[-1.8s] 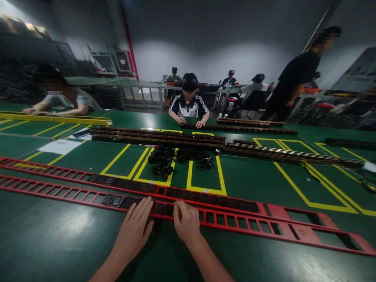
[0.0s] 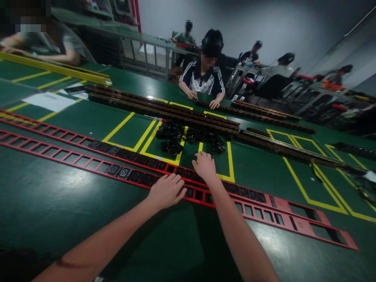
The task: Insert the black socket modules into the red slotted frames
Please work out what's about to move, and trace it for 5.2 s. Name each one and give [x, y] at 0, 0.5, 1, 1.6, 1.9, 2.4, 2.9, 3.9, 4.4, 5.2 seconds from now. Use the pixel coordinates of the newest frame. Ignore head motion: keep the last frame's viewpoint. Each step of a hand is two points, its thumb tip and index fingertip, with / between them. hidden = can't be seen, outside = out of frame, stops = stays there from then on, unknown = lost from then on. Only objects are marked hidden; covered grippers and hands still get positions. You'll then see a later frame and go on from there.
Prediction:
pile of black socket modules: [189, 139] [189, 139] [189, 139] [191, 140] [189, 149] [190, 153] [188, 155] [187, 150] stops
left hand: [185, 188]/[182, 185] [185, 188]/[182, 185] [179, 179]/[183, 178] [177, 130]/[178, 127] [182, 143]/[183, 138] [197, 134]/[196, 130] [187, 170]/[190, 165] [172, 167]/[176, 167] [168, 162]/[172, 154] [160, 152]/[159, 148]
right hand: [194, 160]/[194, 155] [188, 151]/[190, 140] [195, 147]/[196, 140] [214, 137]/[215, 134] [206, 147]/[205, 142] [198, 137]/[196, 132] [201, 173]/[201, 166] [209, 171]/[205, 167] [205, 172]/[203, 166] [203, 173]/[204, 163]

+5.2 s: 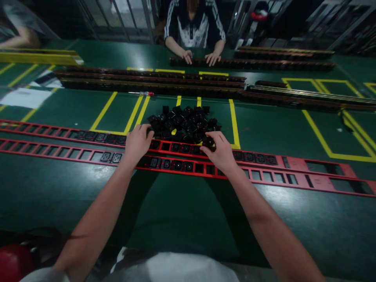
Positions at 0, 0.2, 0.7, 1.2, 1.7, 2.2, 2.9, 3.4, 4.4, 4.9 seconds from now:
black socket module: [209, 143] [206, 142] [171, 139] [167, 144] [167, 146] [182, 151] [205, 159] [209, 154] hidden hidden
left hand: [152, 131]/[151, 127] [153, 131]/[152, 127] [153, 131]/[152, 127] [153, 131]/[152, 127] [153, 131]/[152, 127] [153, 131]/[153, 128] [205, 162]/[207, 150] [197, 165]/[198, 166] [202, 165]/[200, 163] [203, 166]/[201, 162]
right hand: [203, 145]/[202, 134] [202, 144]/[202, 137] [169, 141]/[164, 134] [169, 146]/[158, 142] [167, 148]/[160, 144] [167, 150]/[165, 148] [211, 161]/[202, 147] [208, 156]/[207, 143] [194, 125]/[189, 115] [189, 122]/[191, 111]

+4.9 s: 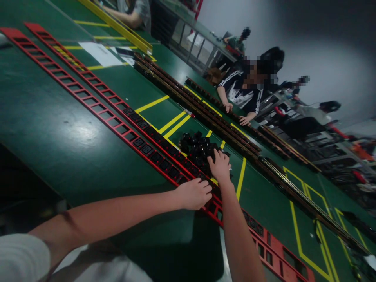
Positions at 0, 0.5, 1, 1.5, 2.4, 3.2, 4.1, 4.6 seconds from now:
black socket module: hidden [221, 166] [230, 169] [238, 183] [237, 198] [229, 212] [216, 202] [209, 203]
right hand: [210, 157]/[216, 149] [219, 166]/[222, 163] [238, 160]/[230, 161] [251, 178]/[235, 173] [241, 189]/[237, 180] [224, 213]/[223, 206] [220, 199]/[213, 195] [214, 200]/[209, 198]

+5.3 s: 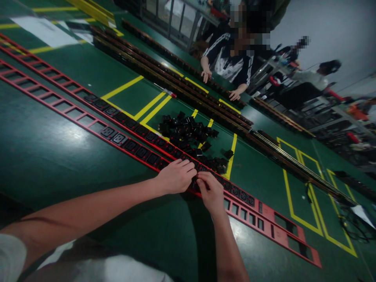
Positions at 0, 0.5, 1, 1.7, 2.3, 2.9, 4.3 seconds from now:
left hand: [191, 176]/[191, 176] [191, 176]/[191, 176] [192, 176]/[189, 176] [192, 176]/[190, 176] [191, 175]/[190, 175] [191, 173]/[195, 168] unknown

